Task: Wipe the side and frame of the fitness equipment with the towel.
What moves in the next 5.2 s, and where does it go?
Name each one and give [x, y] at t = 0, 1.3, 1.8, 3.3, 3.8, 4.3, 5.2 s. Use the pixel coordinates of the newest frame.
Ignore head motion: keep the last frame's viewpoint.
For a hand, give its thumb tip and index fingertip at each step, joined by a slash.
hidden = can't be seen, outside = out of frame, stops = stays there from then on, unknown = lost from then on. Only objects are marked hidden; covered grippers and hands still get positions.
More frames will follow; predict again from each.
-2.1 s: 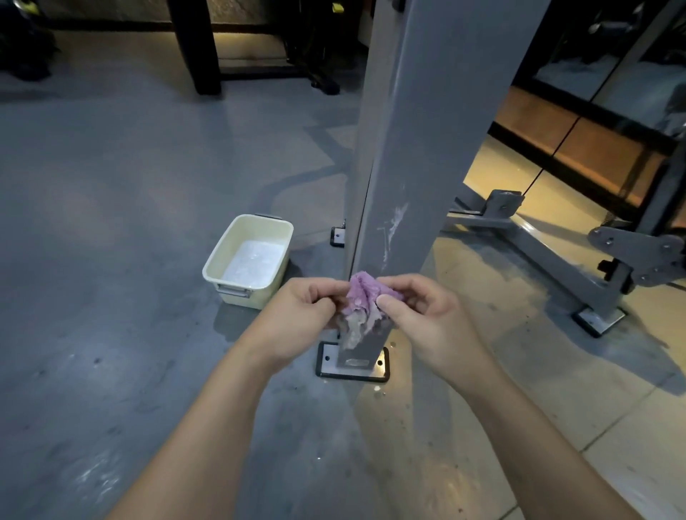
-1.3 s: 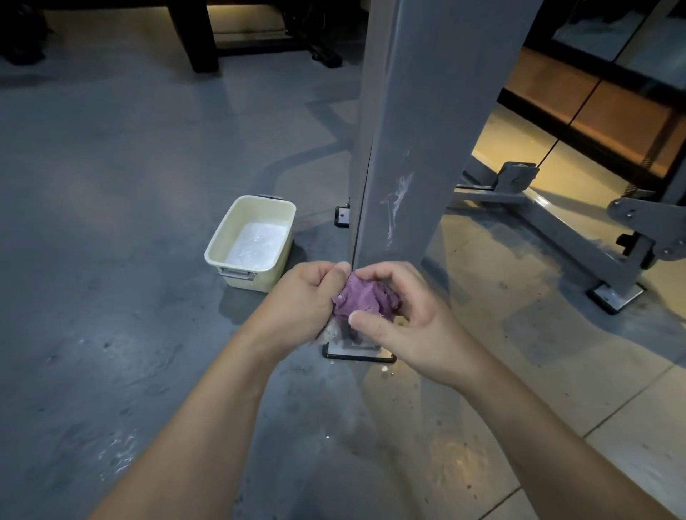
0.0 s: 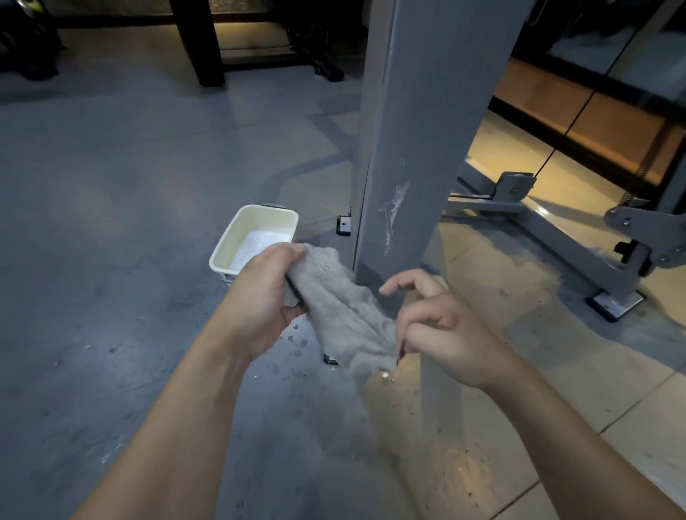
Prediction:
grey and purple towel: [343, 311] [378, 294] [377, 300] [389, 292] [411, 196] [401, 195] [404, 192]
left hand: [302, 251]/[322, 257] [353, 284]/[368, 278] [364, 268]/[363, 299] [371, 290]/[390, 278] [361, 264]/[360, 216] [367, 261]/[356, 217] [362, 236]/[362, 216]
right hand: [404, 339]/[406, 357] [398, 291]/[405, 256] [391, 296]/[398, 302] [386, 283]/[396, 281] [426, 204]/[419, 185] [415, 200]/[408, 183] [417, 201]/[404, 183]

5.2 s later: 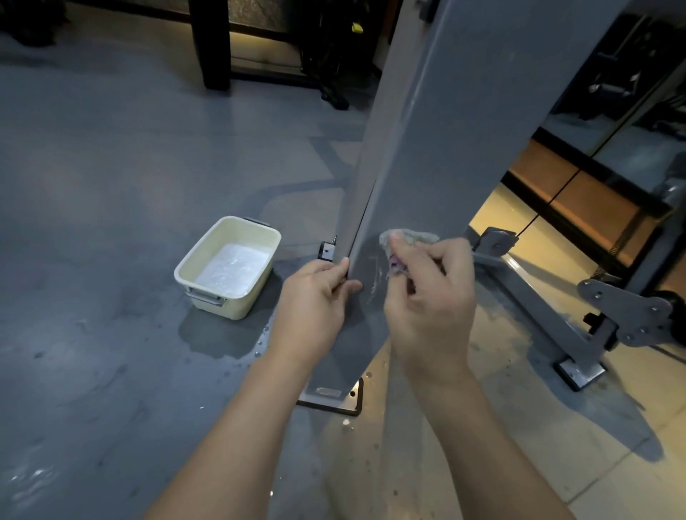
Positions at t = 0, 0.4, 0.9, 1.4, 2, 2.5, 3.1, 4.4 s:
grey and purple towel: [401, 246] [378, 263] [372, 282] [365, 326] [382, 288] [424, 270] [348, 291] [384, 262]
left hand: [346, 280]/[350, 259] [325, 286]/[335, 264] [316, 295]/[318, 303] [333, 290]/[333, 309] [313, 324]/[344, 282] [334, 329]/[360, 285] [308, 277]/[317, 273] [370, 262]/[351, 238]
right hand: [413, 258]/[402, 236] [389, 270]/[378, 254] [384, 297]/[364, 284] [366, 342]/[357, 330] [390, 303]/[376, 289] [433, 277]/[421, 265] [362, 284]/[347, 272] [402, 259]/[410, 271]

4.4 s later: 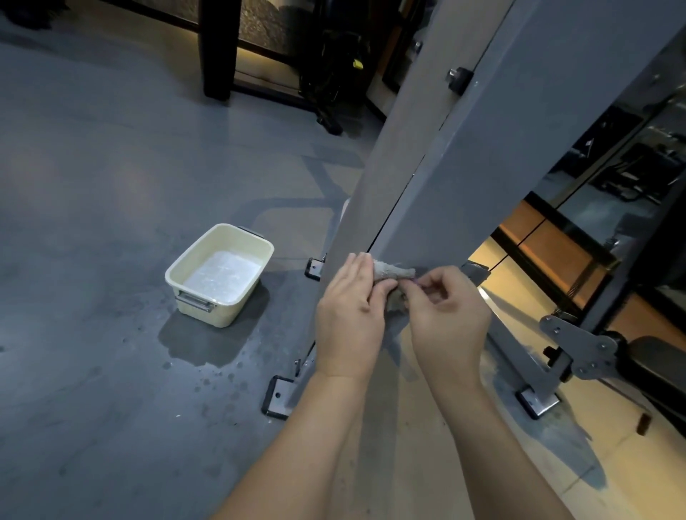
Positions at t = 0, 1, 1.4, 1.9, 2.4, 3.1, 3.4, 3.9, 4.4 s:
grey and purple towel: [394, 281] [500, 129] outside [554, 53] outside [467, 180] [494, 200] [473, 158] [465, 121]
left hand: [382, 280]/[364, 257] [474, 118]/[466, 101] outside [508, 56]/[524, 14] unknown
right hand: [410, 279]/[418, 290] [528, 105]/[560, 141] outside [624, 15]/[640, 41] outside [449, 218]/[448, 187] [515, 188]/[513, 167] [479, 194]/[470, 158] [467, 180]/[456, 116]

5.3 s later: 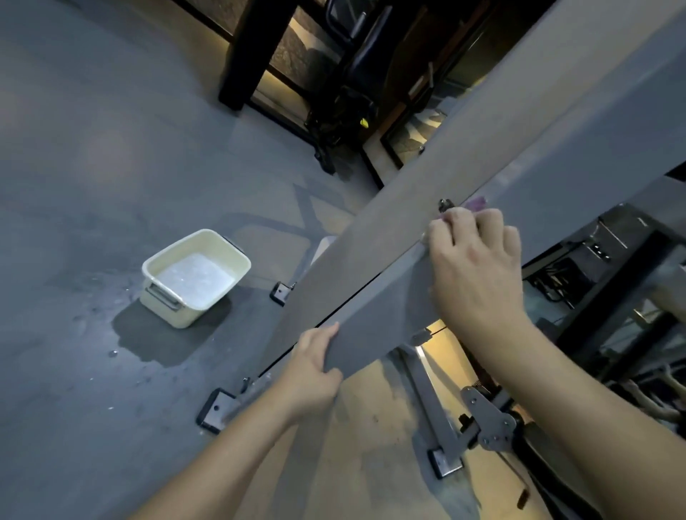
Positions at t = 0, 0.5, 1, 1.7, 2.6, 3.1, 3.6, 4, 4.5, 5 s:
grey and purple towel: [463, 212] [388, 264] [293, 353] [346, 357] [318, 413] [353, 393] [372, 357] [366, 367] [376, 360] [384, 351]
left hand: [332, 369]/[336, 322] [280, 354]/[284, 325] [241, 365]/[248, 334] [285, 368]/[303, 345] [336, 374]/[314, 337] [352, 376]/[319, 339] [356, 348]/[348, 327] [340, 345]/[340, 332] [377, 353]/[379, 322] [404, 327]/[393, 289]
right hand: [458, 252]/[453, 243] [398, 300]/[392, 297] [303, 387]/[297, 364] [353, 378]/[340, 357] [322, 439]/[323, 410] [352, 392]/[355, 378] [370, 366]/[374, 350] [361, 379]/[368, 365] [371, 373]/[382, 354] [392, 352]/[387, 337]

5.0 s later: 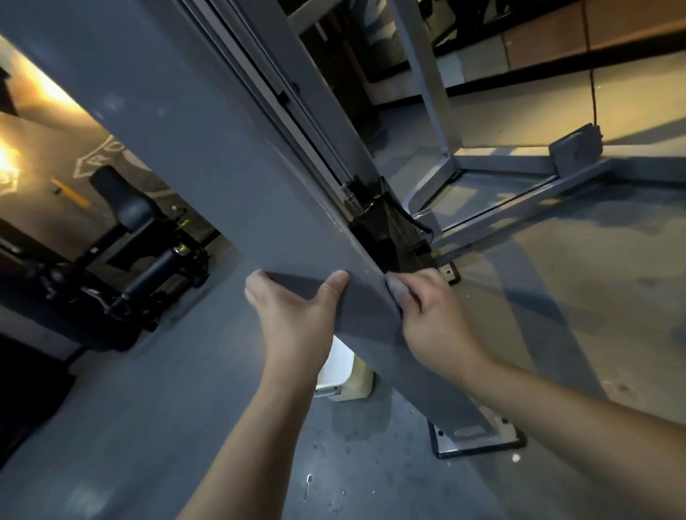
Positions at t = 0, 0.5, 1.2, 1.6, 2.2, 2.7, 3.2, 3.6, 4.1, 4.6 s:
grey and purple towel: [397, 287] [367, 254] [356, 245] [367, 266] [375, 263] [402, 301] [365, 235] [391, 258] [393, 303] [411, 331]
left hand: [340, 267]/[286, 261] [337, 270]/[285, 267] [337, 270]/[283, 269] [337, 270]/[283, 268] [337, 271]/[282, 271] [320, 262]/[274, 264] [322, 264]/[275, 265] [313, 264]/[274, 264] stops
right hand: [400, 280]/[387, 272] [378, 262]/[363, 242] [371, 258]/[354, 245] [377, 287]/[367, 256] [378, 266]/[373, 272] [400, 291]/[402, 323] [374, 216]/[359, 222] [405, 250]/[382, 250] [405, 271]/[392, 271] [428, 319]/[410, 309]

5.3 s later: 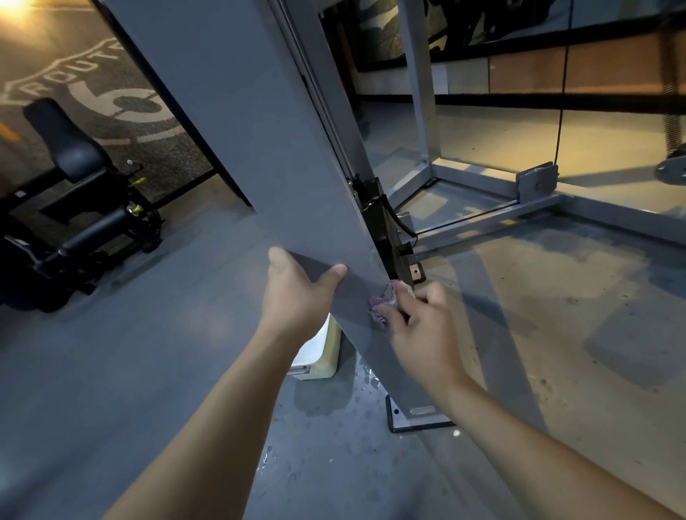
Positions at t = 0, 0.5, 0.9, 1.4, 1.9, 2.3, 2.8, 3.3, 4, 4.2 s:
grey and purple towel: [388, 303] [342, 217] [371, 272] [345, 208] [344, 174] [363, 202] [380, 273] [332, 168] [326, 156] [337, 178]
left hand: [339, 259]/[303, 258] [303, 244]/[301, 271] [295, 212]/[292, 215] [295, 194]/[279, 193] [289, 179]/[272, 174] [286, 177]/[267, 175] [286, 177]/[264, 179] [265, 153]/[270, 194] [263, 157]/[267, 199] [265, 158]/[275, 191]
right hand: [390, 304]/[392, 297] [347, 212]/[350, 229] [377, 271]/[369, 266] [355, 198]/[344, 193] [357, 176]/[350, 200] [366, 202]/[367, 236] [374, 272]/[371, 268] [343, 167]/[342, 167] [330, 156]/[332, 158] [340, 176]/[340, 169]

